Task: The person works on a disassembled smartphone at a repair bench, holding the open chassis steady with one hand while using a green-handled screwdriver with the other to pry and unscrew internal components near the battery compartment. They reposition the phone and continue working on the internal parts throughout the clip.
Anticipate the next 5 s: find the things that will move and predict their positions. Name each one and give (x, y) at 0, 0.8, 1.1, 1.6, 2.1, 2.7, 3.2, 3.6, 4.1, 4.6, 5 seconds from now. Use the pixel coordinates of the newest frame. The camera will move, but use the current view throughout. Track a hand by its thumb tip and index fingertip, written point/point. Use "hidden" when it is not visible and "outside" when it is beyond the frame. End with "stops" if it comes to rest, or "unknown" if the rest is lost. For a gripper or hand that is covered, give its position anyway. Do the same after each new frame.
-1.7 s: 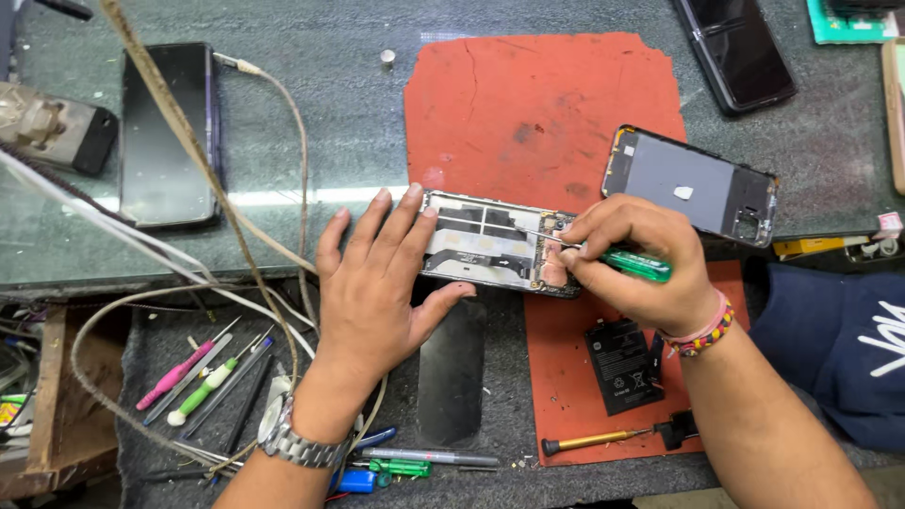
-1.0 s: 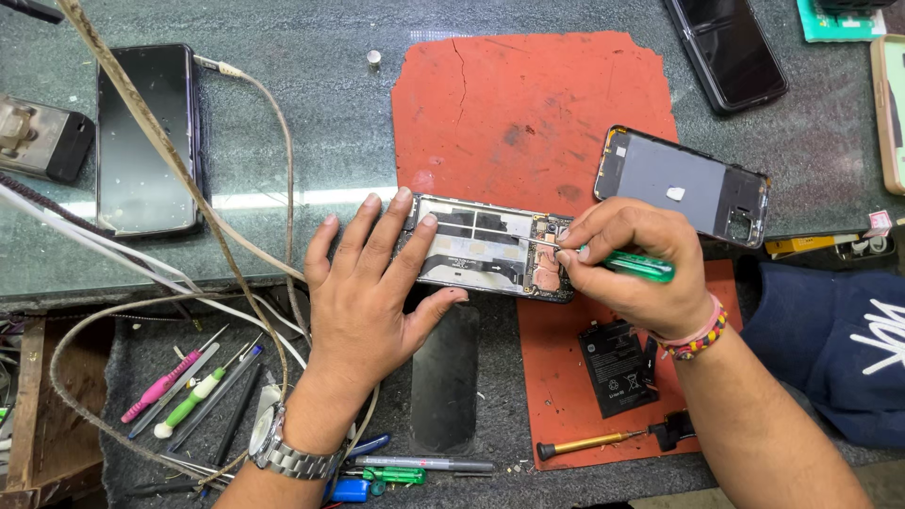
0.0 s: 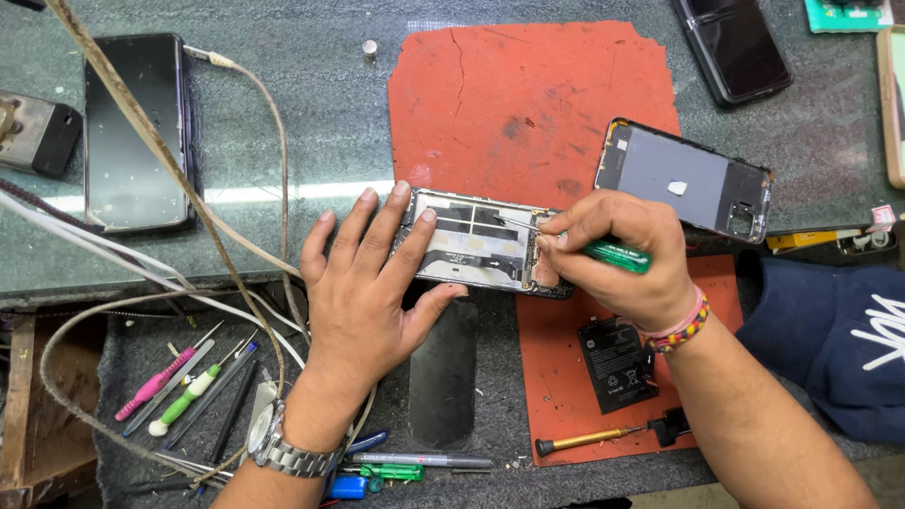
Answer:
left hand: (462, 287)/(428, 213) (461, 285)/(428, 213) (461, 286)/(430, 214) (461, 285)/(430, 213) (513, 302)/(491, 231) (485, 288)/(492, 227) stops
right hand: (554, 252)/(571, 254) (558, 252)/(579, 253) (564, 245)/(592, 247) (565, 242)/(590, 244) (555, 246)/(584, 250) (553, 247)/(580, 250) (544, 247)/(565, 248) (556, 246)/(586, 249) (557, 247)/(587, 248) (550, 245)/(580, 251) (552, 246)/(579, 252)

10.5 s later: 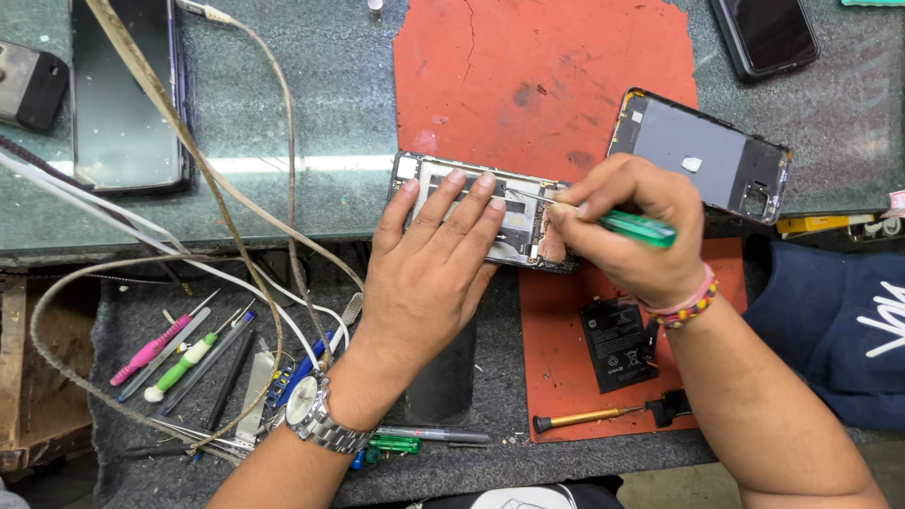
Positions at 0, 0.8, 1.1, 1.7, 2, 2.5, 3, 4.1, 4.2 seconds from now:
left hand: (488, 262)/(497, 203) (488, 261)/(498, 201) (489, 262)/(496, 201) (486, 264)/(495, 202) (487, 265)/(494, 203) (491, 265)/(495, 203) (486, 265)/(495, 203) (492, 266)/(494, 201) (511, 277)/(494, 202)
right hand: (560, 216)/(589, 220) (559, 212)/(591, 221) (557, 215)/(587, 222) (558, 215)/(582, 216) (558, 211)/(588, 219) (557, 213)/(589, 220) (555, 213)/(587, 217) (561, 206)/(587, 201) (568, 207)/(595, 202)

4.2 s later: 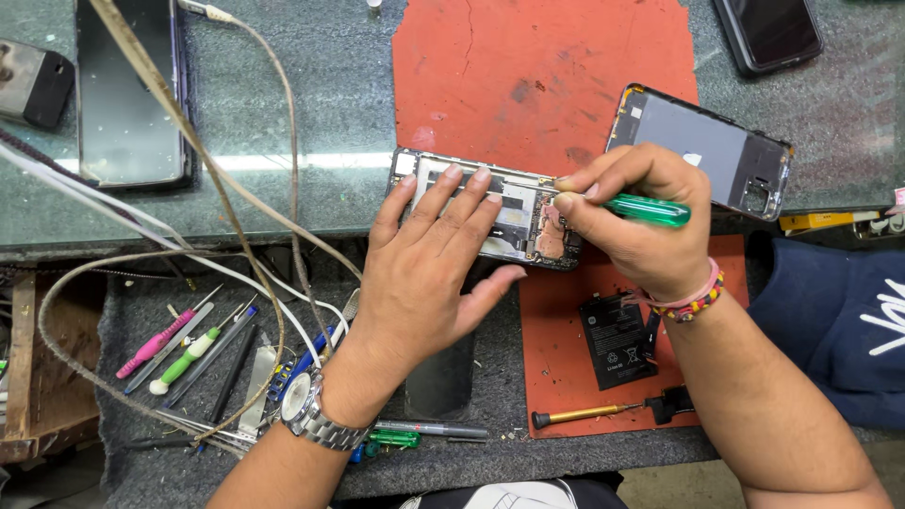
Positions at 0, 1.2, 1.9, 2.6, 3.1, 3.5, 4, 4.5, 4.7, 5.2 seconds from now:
green-handled screwdriver: (626, 206) (621, 195) (616, 207) (634, 213) (649, 202) (655, 206) (657, 201) (620, 217) (632, 211) (651, 215)
left hand: (510, 273)/(493, 199) (510, 221)/(501, 183) (492, 224)/(489, 187) (498, 234)/(503, 207) (486, 219)/(481, 204) (495, 220)/(488, 189) (501, 220)/(495, 183) (494, 225)/(499, 200) (480, 212)/(482, 192) (513, 293)/(473, 166)
right hand: (567, 204)/(594, 198) (565, 189)/(593, 183) (559, 207)/(576, 200) (583, 233)/(603, 213) (594, 212)/(618, 190) (594, 215)/(620, 195) (611, 211)/(627, 194) (584, 235)/(590, 207) (594, 223)/(603, 202) (601, 215)/(612, 207)

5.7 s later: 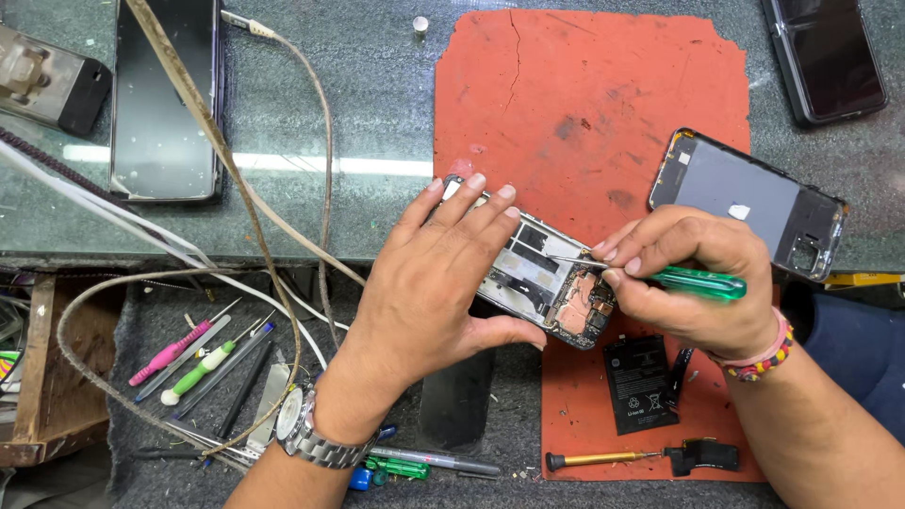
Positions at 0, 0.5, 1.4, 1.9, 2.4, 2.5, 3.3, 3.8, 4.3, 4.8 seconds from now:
green-handled screwdriver: (676, 277) (672, 281) (666, 273) (660, 279) (665, 276) (663, 277) (661, 279) (663, 277) (653, 280) (675, 266)
right hand: (619, 281)/(638, 274) (610, 282)/(631, 272) (606, 274)/(630, 270) (599, 275)/(621, 272) (603, 275)/(626, 271) (602, 274)/(624, 272) (601, 274)/(625, 272) (602, 273)/(625, 270) (592, 276)/(613, 272) (617, 262)/(639, 250)

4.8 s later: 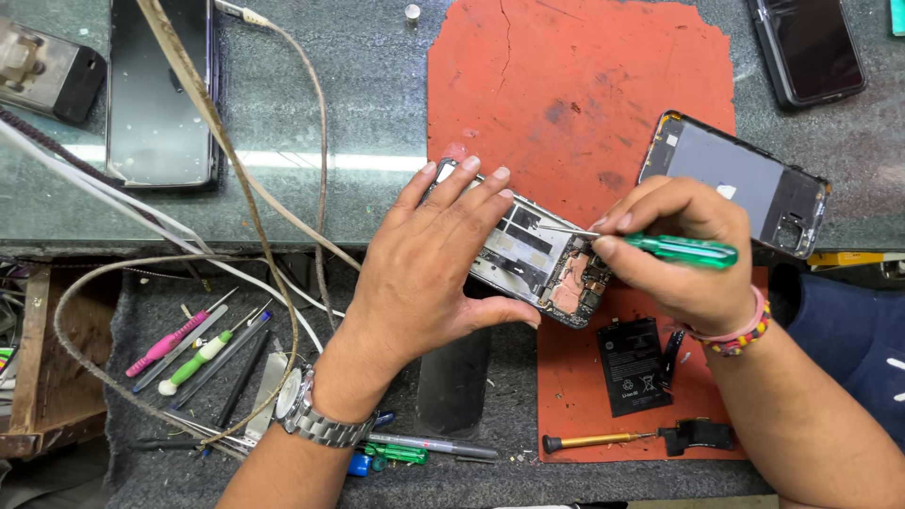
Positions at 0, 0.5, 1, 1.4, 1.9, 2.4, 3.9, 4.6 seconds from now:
green-handled screwdriver: (665, 247) (692, 226) (648, 223) (646, 221) (668, 209) (582, 257) (573, 252) (560, 260)
left hand: (538, 326)/(505, 193) (537, 324)/(505, 202) (538, 319)/(504, 209) (537, 316)/(504, 210) (539, 316)/(505, 210) (540, 317)/(500, 179) stops
right hand: (608, 246)/(629, 233) (632, 223)/(658, 211) (598, 229)/(616, 218) (597, 227)/(616, 216) (619, 213)/(639, 205) (572, 259)/(556, 229) (568, 241)/(561, 224) (553, 257)/(549, 241)

